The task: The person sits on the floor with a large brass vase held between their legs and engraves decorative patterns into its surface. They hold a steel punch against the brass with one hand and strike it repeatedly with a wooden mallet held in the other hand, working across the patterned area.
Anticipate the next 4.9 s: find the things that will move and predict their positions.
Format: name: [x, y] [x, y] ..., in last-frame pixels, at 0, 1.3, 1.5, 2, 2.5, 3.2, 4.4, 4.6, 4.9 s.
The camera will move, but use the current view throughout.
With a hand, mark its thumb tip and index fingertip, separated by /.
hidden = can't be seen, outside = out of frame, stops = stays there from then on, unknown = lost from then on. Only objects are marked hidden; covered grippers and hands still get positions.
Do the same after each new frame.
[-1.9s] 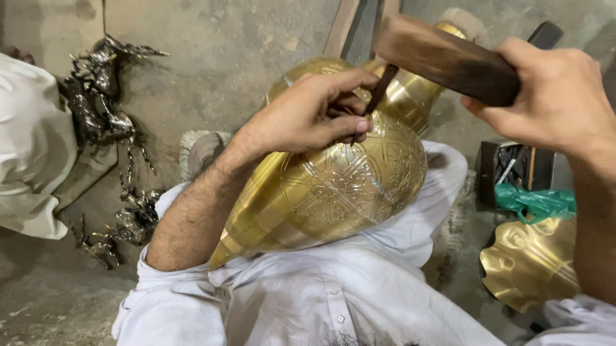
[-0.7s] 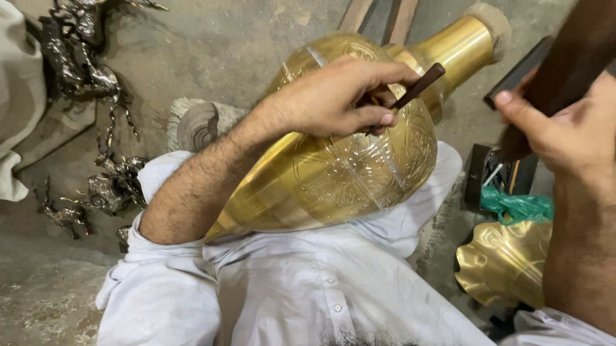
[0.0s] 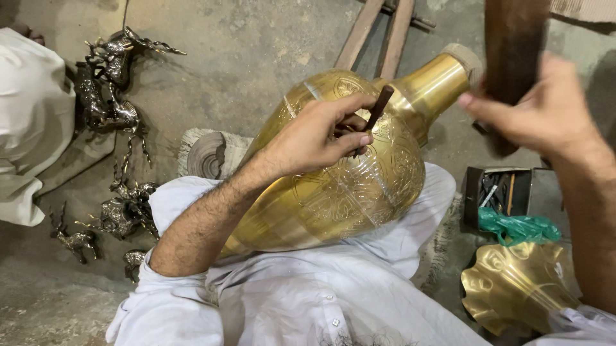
dark steel punch: [375, 113] [387, 119] [392, 123] [398, 132] [398, 127] [227, 162] [160, 188] [184, 172] [228, 165]
flat wooden mallet: [513, 58] [460, 99] [454, 111] [462, 129] [457, 131] [426, 203] [423, 203] [423, 198] [421, 196]
left hand: [369, 141]/[379, 104] [375, 142]/[393, 109] [375, 147]/[395, 115] [377, 153]/[404, 120] [376, 142]/[401, 114] [235, 175]/[226, 153] [174, 189]/[159, 176] [197, 180]/[183, 162] [242, 180]/[231, 156]
right hand: [469, 111]/[485, 86] [463, 129]/[479, 106] [458, 132]/[474, 116] [461, 145]/[480, 135] [460, 151]/[479, 139] [400, 196]/[402, 194] [398, 194]/[402, 192] stops

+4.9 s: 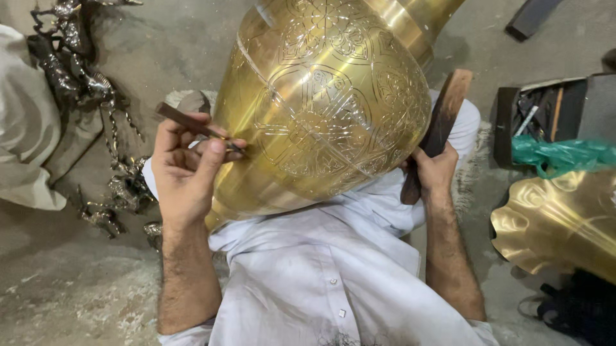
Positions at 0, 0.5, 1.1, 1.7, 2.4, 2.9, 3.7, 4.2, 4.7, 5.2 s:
dark steel punch: [198, 128] [217, 129] [392, 134] [407, 149] [344, 142] [308, 137] [361, 144] [399, 149] [401, 159] [409, 104]
flat wooden mallet: [438, 133] [436, 129] [447, 144] [536, 175] [447, 139] [398, 103] [433, 136] [484, 177] [454, 157] [423, 148]
left hand: [218, 143]/[201, 117] [236, 147]/[220, 119] [369, 157]/[397, 123] [381, 157]/[417, 140] [349, 153]/[349, 128] [333, 146]/[318, 132] [332, 143]/[333, 114] [359, 147]/[403, 141] [371, 154]/[403, 150] [386, 127]/[420, 98]
right hand: [405, 133]/[412, 134] [405, 136]/[410, 135] [408, 164]/[425, 153] [453, 181]/[479, 174] [502, 170]/[513, 143] [510, 116]/[506, 108] [500, 142]/[510, 103] [458, 167]/[496, 160] [421, 171]/[443, 159] [410, 172]/[431, 160]

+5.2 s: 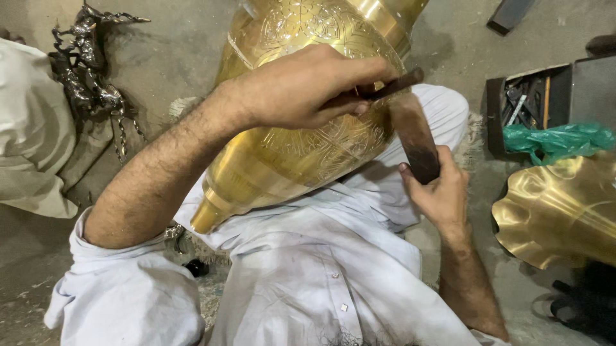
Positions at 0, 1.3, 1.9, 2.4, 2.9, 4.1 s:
dark steel punch: [390, 88] [342, 92] [304, 127] [304, 137] [369, 78] [393, 98]
flat wooden mallet: [417, 142] [442, 46] [376, 60] [358, 76] [521, 39] [456, 118]
left hand: [370, 112]/[399, 81] [341, 112]/[335, 80] [327, 128]/[307, 114] [324, 130]/[314, 111] [360, 108]/[371, 72] [369, 116]/[398, 90]
right hand: [405, 166]/[425, 154] [498, 82]/[499, 46] [461, 32]/[448, 13] [446, 64]/[425, 24] [489, 87]/[509, 41] [435, 142]/[455, 130]

